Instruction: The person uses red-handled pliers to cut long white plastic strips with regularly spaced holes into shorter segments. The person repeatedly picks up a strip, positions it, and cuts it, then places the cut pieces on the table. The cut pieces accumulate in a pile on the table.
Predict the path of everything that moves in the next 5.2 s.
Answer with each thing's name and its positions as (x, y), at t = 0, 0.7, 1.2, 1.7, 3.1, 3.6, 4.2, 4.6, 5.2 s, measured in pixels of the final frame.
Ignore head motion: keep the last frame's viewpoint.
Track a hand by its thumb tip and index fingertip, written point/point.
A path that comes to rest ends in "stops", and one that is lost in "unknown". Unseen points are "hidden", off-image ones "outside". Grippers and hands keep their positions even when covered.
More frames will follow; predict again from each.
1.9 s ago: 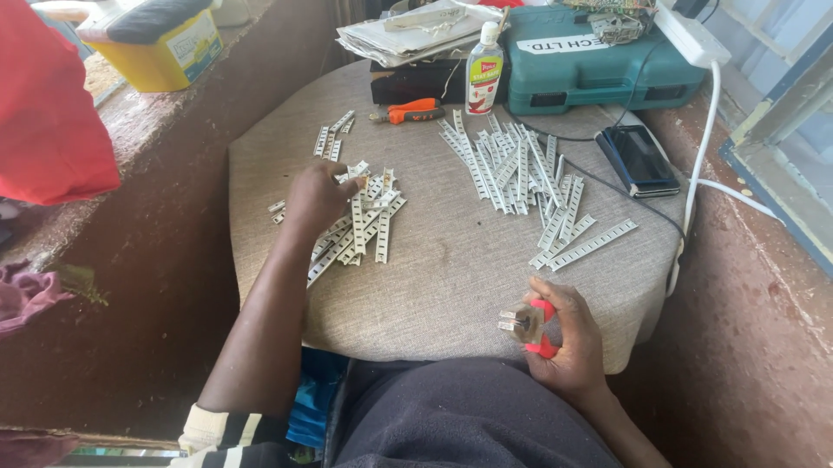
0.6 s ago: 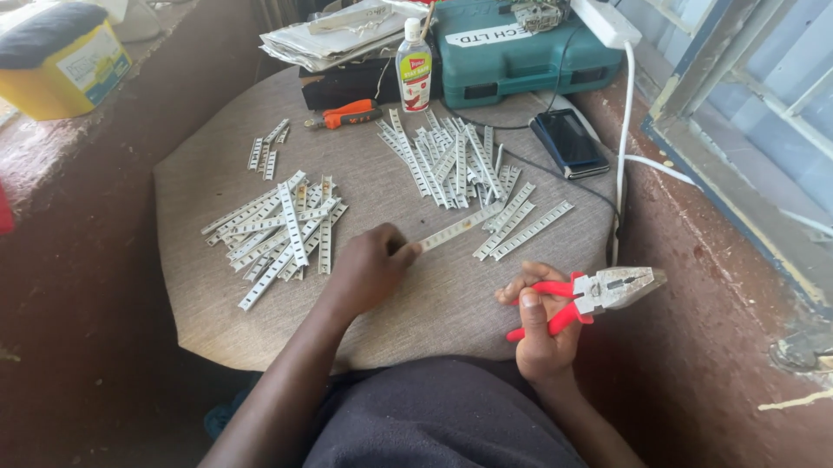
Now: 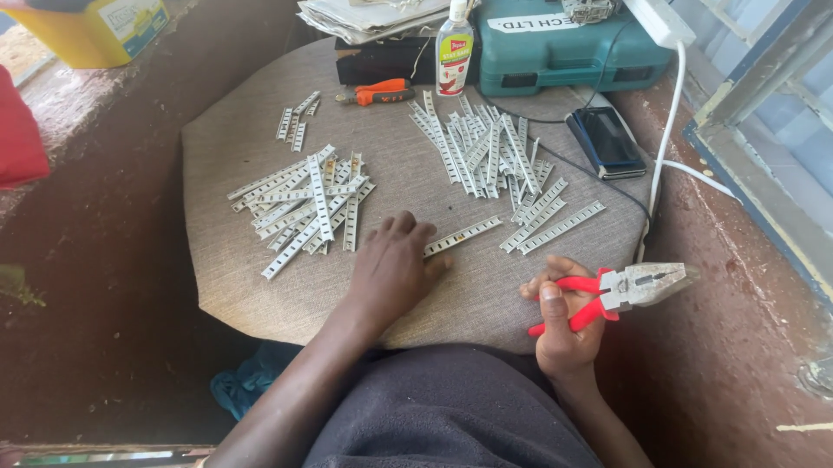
red-handled pliers: (608, 292) (599, 292) (596, 294) (591, 293) (544, 272) (508, 247) (485, 247) (473, 255) (478, 248)
white slotted strip with brown stain: (453, 241) (448, 248) (443, 260) (430, 236) (420, 256) (399, 227) (395, 226) (397, 235) (393, 235)
left hand: (447, 259)/(434, 235) (430, 258)/(422, 259) (438, 269)/(431, 257) (426, 250)/(425, 214) (418, 250)/(428, 217) (400, 235)/(405, 210) (392, 236)/(393, 207) (396, 240)/(402, 213) (392, 240)/(399, 214)
right hand: (549, 288)/(551, 262) (541, 288)/(543, 263) (539, 288)/(541, 261) (539, 288)/(540, 262) (506, 287)/(527, 270) (502, 298)/(512, 292) (483, 297)/(476, 264) (479, 309)/(468, 252) (484, 301)/(474, 258)

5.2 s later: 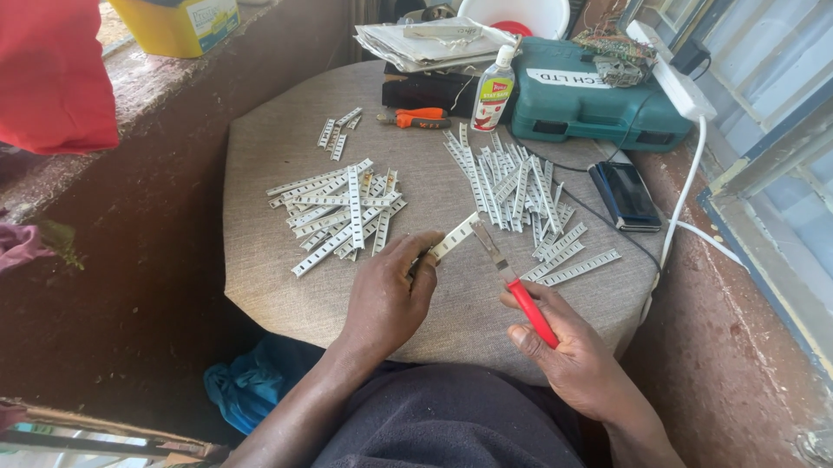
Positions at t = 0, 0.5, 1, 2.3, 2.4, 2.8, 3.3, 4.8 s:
red-handled pliers: (510, 277) (508, 282) (512, 291) (522, 293) (523, 291) (521, 295) (516, 307) (489, 283)
white slotted strip with brown stain: (435, 254) (436, 258) (435, 267) (441, 279) (448, 286) (427, 275) (439, 271) (447, 239)
left hand: (434, 257)/(442, 234) (437, 262)/(446, 238) (450, 272)/(421, 288) (470, 300)/(434, 308) (463, 289)/(463, 314) (420, 250)/(452, 277) (435, 264)/(443, 241) (423, 243)/(429, 243)
right hand: (512, 329)/(503, 287) (511, 331)/(502, 283) (513, 334)/(516, 349) (523, 337)/(507, 301) (524, 338)/(508, 304) (527, 347)/(517, 301) (524, 355)/(505, 320) (485, 337)/(477, 304)

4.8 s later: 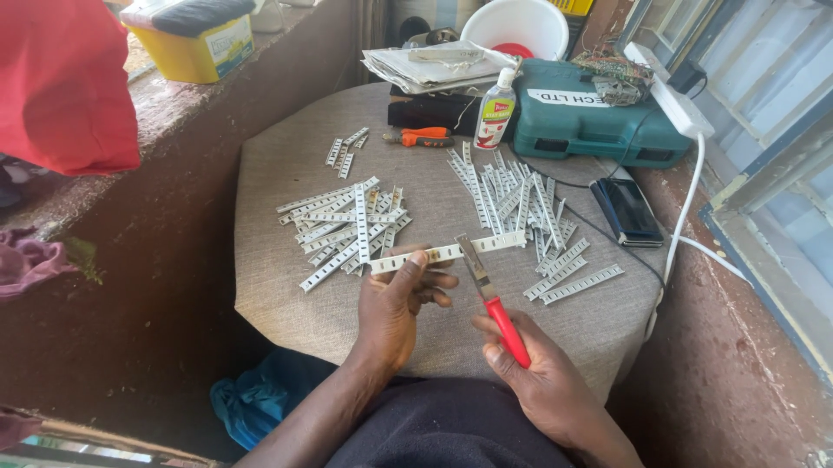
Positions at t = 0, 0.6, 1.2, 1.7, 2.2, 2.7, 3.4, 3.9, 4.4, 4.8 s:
red-handled pliers: (489, 295) (485, 305) (484, 311) (486, 313) (513, 302) stops
white slotted strip with brown stain: (448, 252) (448, 265) (439, 278) (438, 280) (432, 275) (448, 285) (451, 291) (453, 283) (439, 288) (438, 292)
left hand: (424, 256)/(431, 256) (438, 272)/(420, 288) (443, 285)/(414, 305) (441, 286)/(411, 303) (454, 286)/(414, 292) (450, 292)/(426, 325) (453, 299)/(438, 320) (456, 292)/(434, 306) (450, 296)/(411, 312) (454, 302)/(412, 315)
right hand: (486, 348)/(478, 316) (488, 353)/(474, 339) (499, 358)/(479, 340) (494, 364)/(485, 316) (514, 357)/(505, 306) (523, 344)/(512, 312) (518, 331)/(522, 314) (514, 321)/(518, 296) (508, 326)/(515, 306) (507, 326)/(498, 314)

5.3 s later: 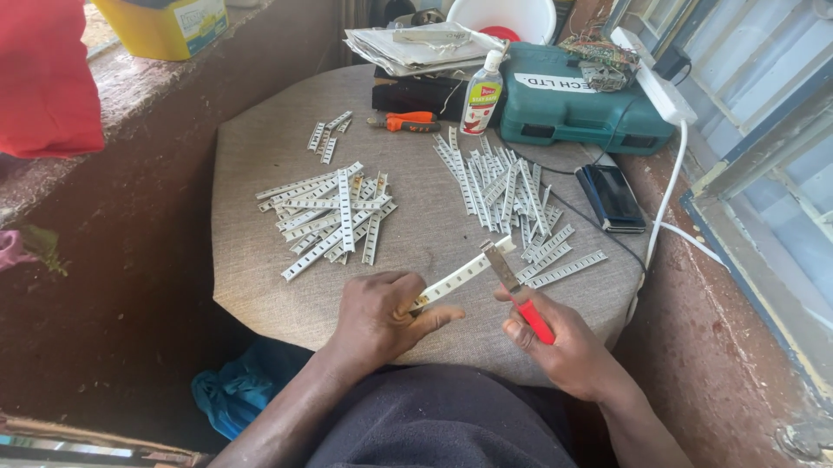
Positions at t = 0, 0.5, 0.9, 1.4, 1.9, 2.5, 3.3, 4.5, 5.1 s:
red-handled pliers: (521, 298) (521, 293) (521, 290) (514, 291) (511, 302) (519, 301) (505, 300) (497, 307) (510, 331)
white slotted strip with brown stain: (441, 287) (451, 274) (448, 273) (443, 270) (450, 272) (447, 283) (428, 278) (410, 295) (404, 304)
left hand: (461, 314)/(401, 315) (441, 287)/(416, 316) (442, 284)/(418, 304) (439, 281)/(419, 292) (454, 284)/(436, 291) (460, 291)/(451, 273) (461, 272)/(452, 262) (458, 292)/(454, 280) (461, 310)/(458, 300)
right hand: (506, 323)/(492, 301) (509, 315)/(507, 298) (510, 313)/(513, 282) (505, 314)/(518, 283) (514, 323)/(534, 263) (520, 318)/(530, 264) (500, 317)/(514, 290) (494, 316)/(505, 290) (491, 351)/(503, 312)

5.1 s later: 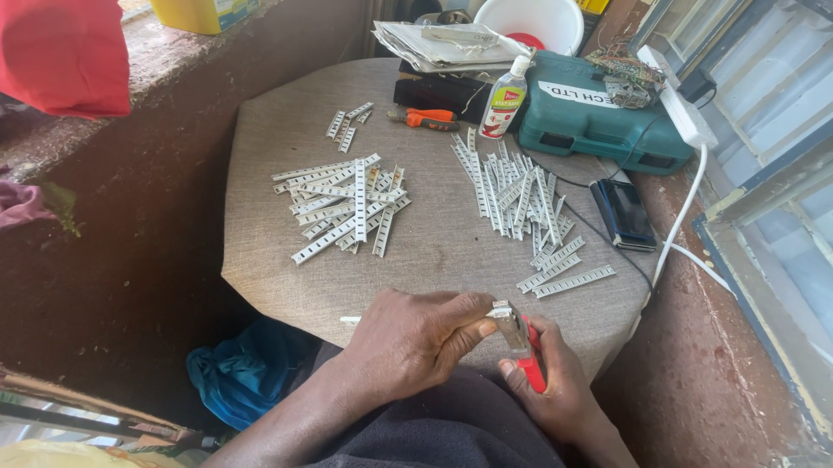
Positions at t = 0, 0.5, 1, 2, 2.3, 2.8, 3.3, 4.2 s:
red-handled pliers: (523, 347) (515, 341) (523, 339) (569, 287) (568, 287) (571, 290) (571, 290) (576, 297)
white slotted strip with brown stain: (429, 313) (430, 305) (436, 311) (473, 274) (470, 271) (487, 259) (488, 258) (464, 214)
left hand: (490, 325)/(484, 314) (485, 319)/(477, 305) (502, 324)/(492, 301) (415, 243)/(421, 203) (414, 249)/(417, 207) (419, 249)/(408, 205) (418, 235)/(404, 220) (362, 211)/(372, 190)
right hand: (503, 366)/(518, 326) (498, 360)/(512, 318) (511, 347)/(522, 309) (540, 304)/(557, 266) (540, 304)/(554, 266) (542, 305)/(552, 269) (545, 307)/(557, 271) (552, 314)/(553, 283)

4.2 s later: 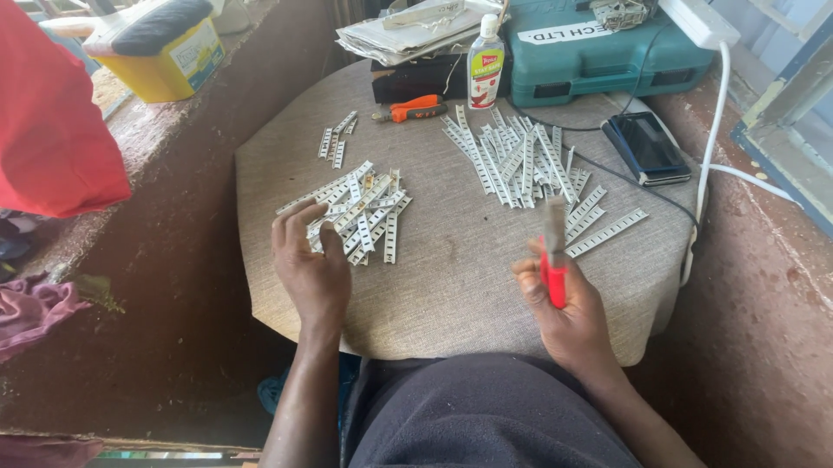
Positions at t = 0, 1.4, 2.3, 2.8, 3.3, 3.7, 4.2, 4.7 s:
red-handled pliers: (554, 256) (650, 277) (655, 284) (638, 277) (638, 275) (628, 270) (520, 251) (477, 270)
white slotted strip: (584, 205) (538, 245) (524, 251) (475, 262) (480, 269) (456, 266) (446, 260) (446, 260)
left hand: (320, 225)/(321, 204) (503, 241)/(496, 242) (485, 252)/(485, 251) (431, 270)/(440, 250) (451, 272)/(454, 258) (437, 277)/(441, 274) (450, 270)/(472, 231) (455, 303)/(468, 291)
right hand: (530, 280)/(531, 246) (572, 288)/(573, 263) (576, 291)/(579, 266) (561, 291)/(565, 267) (561, 292)/(563, 268) (555, 290)/(559, 265) (504, 298)/(505, 302) (572, 276)/(566, 191)

